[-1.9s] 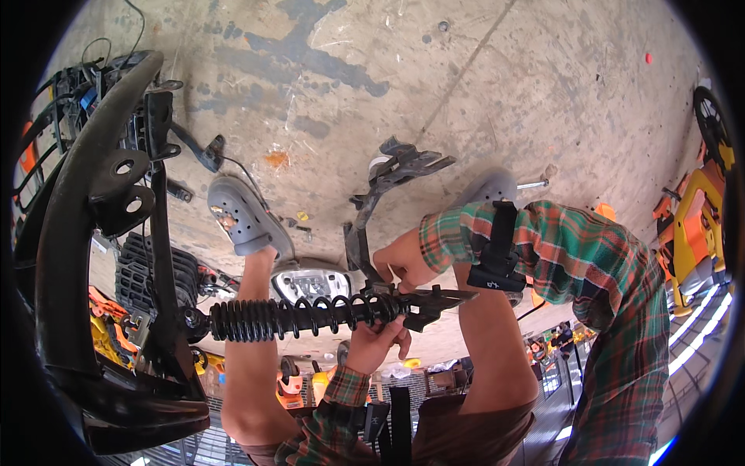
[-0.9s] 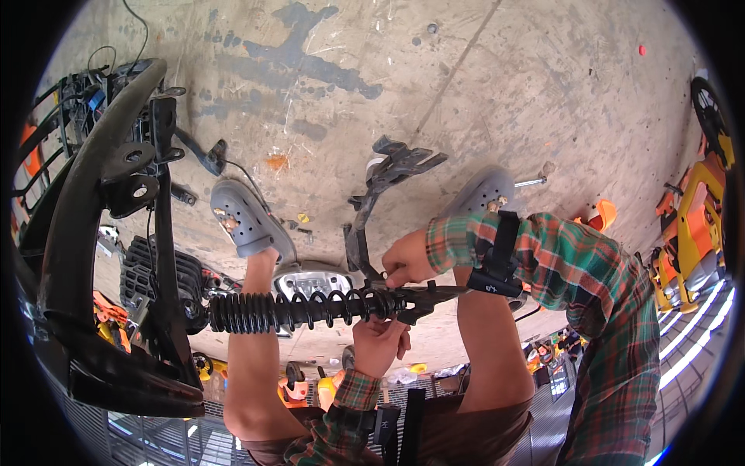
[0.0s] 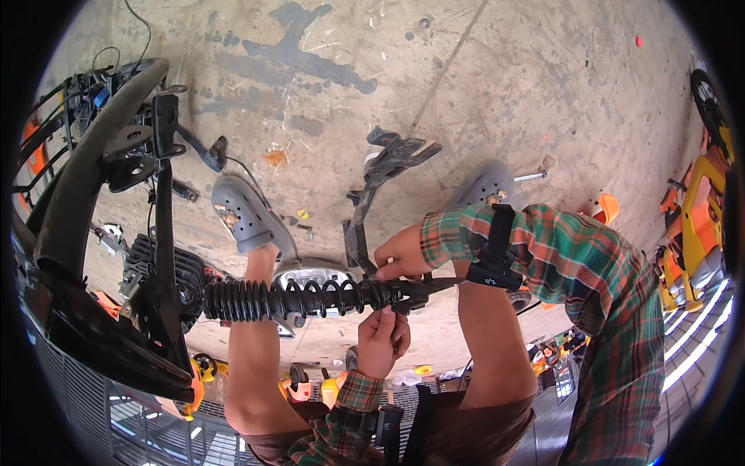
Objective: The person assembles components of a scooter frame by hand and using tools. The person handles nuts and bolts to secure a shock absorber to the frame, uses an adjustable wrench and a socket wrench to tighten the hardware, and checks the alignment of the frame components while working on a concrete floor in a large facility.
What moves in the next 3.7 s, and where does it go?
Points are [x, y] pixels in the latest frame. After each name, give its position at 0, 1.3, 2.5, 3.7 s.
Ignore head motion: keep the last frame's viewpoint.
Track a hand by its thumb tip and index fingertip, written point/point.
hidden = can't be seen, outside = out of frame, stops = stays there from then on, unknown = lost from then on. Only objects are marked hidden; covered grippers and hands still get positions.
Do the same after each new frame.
dark metal bolt: [385, 306] [392, 355] outside hidden
small metal nut: [380, 273] hidden outside hidden
left hand: [390, 308]/[403, 317] [383, 365]/[393, 372] outside unknown
right hand: [385, 278]/[389, 274] [496, 260]/[479, 279] outside unknown

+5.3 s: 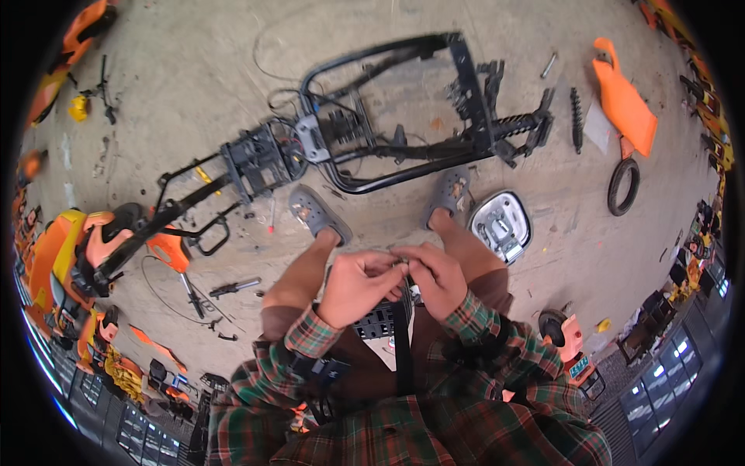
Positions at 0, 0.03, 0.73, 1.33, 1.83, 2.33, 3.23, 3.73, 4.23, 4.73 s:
black U-shaped swingarm: [524, 134] [524, 134] [524, 134] [524, 134] [524, 134] [524, 134] [526, 143] [546, 254] [490, 309] [557, 229]
dark metal bolt: [399, 262] [397, 252] [388, 267] [400, 309] hidden hidden hidden hidden hidden hidden
small metal nut: [406, 263] [403, 250] [399, 270] [410, 314] hidden hidden hidden hidden hidden hidden
left hand: [403, 270]/[404, 269] [401, 262]/[402, 262] [379, 273]/[381, 266] [393, 308]/[398, 301] [389, 262]/[391, 247] [340, 207]/[343, 213] [343, 237]/[343, 238] [352, 237]/[349, 237] [359, 240]/[355, 241] [363, 256]/[361, 247]
right hand: [414, 259]/[400, 250] [412, 250]/[399, 242] [405, 278]/[399, 261] [421, 308]/[407, 298] [474, 274]/[473, 270] [484, 243]/[481, 241] [531, 143]/[539, 149] [555, 263]/[556, 264] [486, 323]/[496, 321] [583, 264]/[585, 263]

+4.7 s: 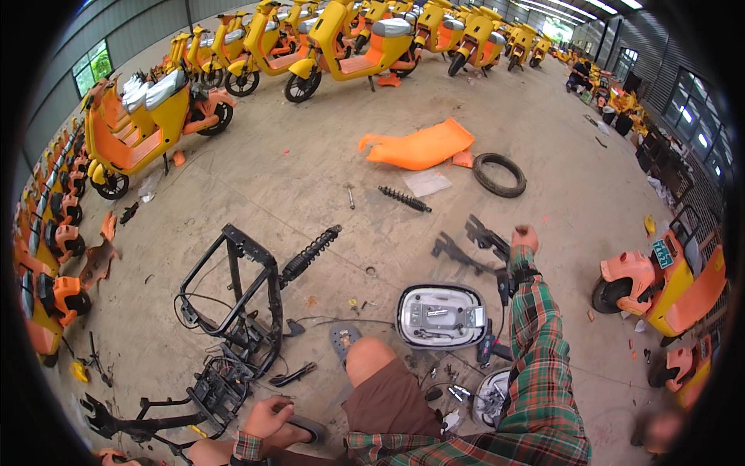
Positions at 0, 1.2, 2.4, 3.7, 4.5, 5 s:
black scooter frame: [233, 332] [233, 332] [239, 348] [230, 361] [239, 352] [248, 365]
black coil shock absorber: [311, 253] [311, 253] [340, 283] [313, 289] hidden hidden
black U-shaped swingarm: [483, 256] [457, 213] stops
left hand: [295, 405]/[293, 402] [251, 377]/[258, 390] [294, 341]/[275, 351] [284, 327]/[282, 327] [281, 344]/[274, 343] [319, 374]/[312, 373]
right hand: [516, 234]/[517, 232] [317, 288]/[314, 285] [333, 302]/[325, 283] [311, 288]/[307, 266] [309, 274]/[313, 258] [319, 283]/[330, 285]

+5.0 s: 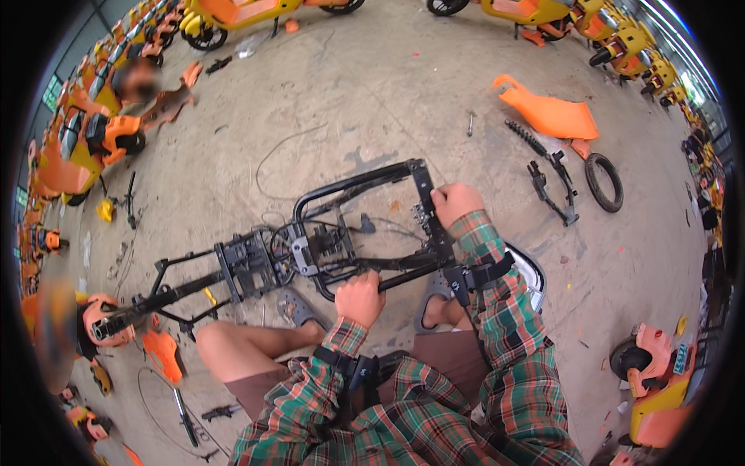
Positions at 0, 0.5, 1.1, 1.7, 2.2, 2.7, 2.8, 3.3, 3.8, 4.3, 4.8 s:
black scooter frame: [309, 250] [299, 255] [286, 254] [295, 248] [309, 243] [316, 242] [311, 241] [313, 236] [290, 246] [298, 244] [301, 237]
left hand: [381, 288]/[375, 285] [380, 272]/[374, 271] [366, 238]/[359, 235] [362, 244]/[355, 239] [353, 249]/[349, 243] [362, 242]/[356, 238] [343, 242]/[335, 239] [335, 255]/[325, 259] [369, 272]/[361, 267] [378, 275]/[368, 271] [353, 244]/[340, 243]
right hand: [432, 193]/[439, 200] [423, 203]/[434, 177] [415, 205]/[417, 177] [446, 162]/[452, 145] [434, 185]/[430, 179] [468, 214]/[458, 222] [437, 212]/[426, 219] [416, 209]/[407, 210] [425, 194]/[427, 189] [433, 201]/[435, 190] [451, 198]/[452, 189]

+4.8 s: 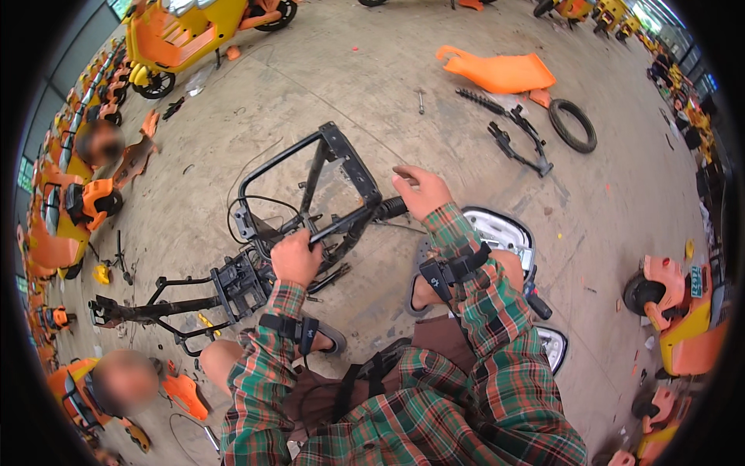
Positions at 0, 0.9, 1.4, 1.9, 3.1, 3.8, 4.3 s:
black scooter frame: [268, 250] [274, 229] [274, 237] [271, 250] [294, 233] [281, 244] [281, 244]
black coil shock absorber: [396, 207] [393, 208] [369, 223] [386, 208] [423, 188] stops
left hand: [319, 245]/[306, 248] [306, 234]/[292, 236] [310, 235]/[291, 240] [302, 235]/[293, 231] [303, 218]/[290, 220] [252, 241]/[256, 229] [133, 235]/[133, 245]
right hand: [397, 179]/[399, 170] [374, 220]/[380, 200] [357, 230]/[366, 212] [377, 208]/[372, 197] [473, 388]/[474, 386] [468, 391]/[468, 389] [454, 432]/[454, 432]

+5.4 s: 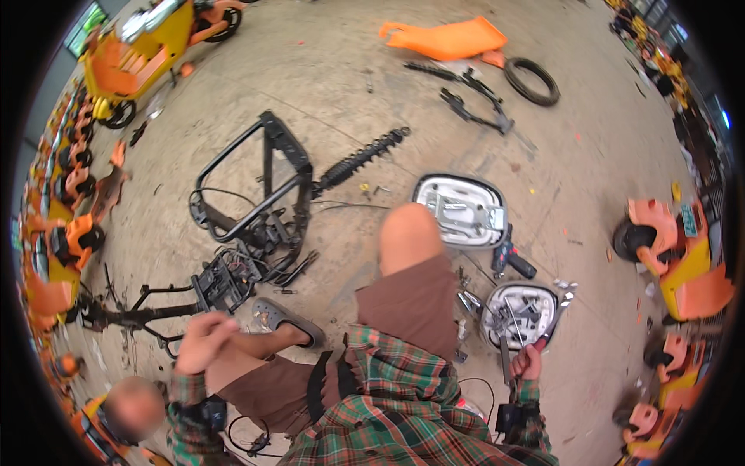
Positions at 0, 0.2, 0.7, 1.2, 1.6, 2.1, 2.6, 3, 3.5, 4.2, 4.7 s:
red-handled ratchet wrench: [552, 327] [524, 292] [320, 285] [337, 252] [319, 243] [327, 235] [312, 228] [300, 239] [312, 245] [296, 226] [291, 244]
left hand: [233, 325]/[236, 334] [320, 309]/[333, 301] [340, 293]/[344, 291] [337, 280]/[344, 262] [325, 261]/[316, 262] [340, 250]/[331, 253] [299, 246]/[288, 244] [290, 257]/[272, 264] [317, 263]/[305, 269] [282, 241]/[270, 229] [280, 262]/[270, 261]
right hand: [526, 346]/[524, 353] [471, 334]/[463, 341] [349, 304]/[354, 308] [361, 201]/[358, 215] [349, 196]/[354, 201] [343, 195]/[351, 194] [351, 196]/[344, 203] [342, 200]/[337, 205] [340, 196]/[340, 200] [339, 201]/[328, 209] [338, 203]/[333, 207]

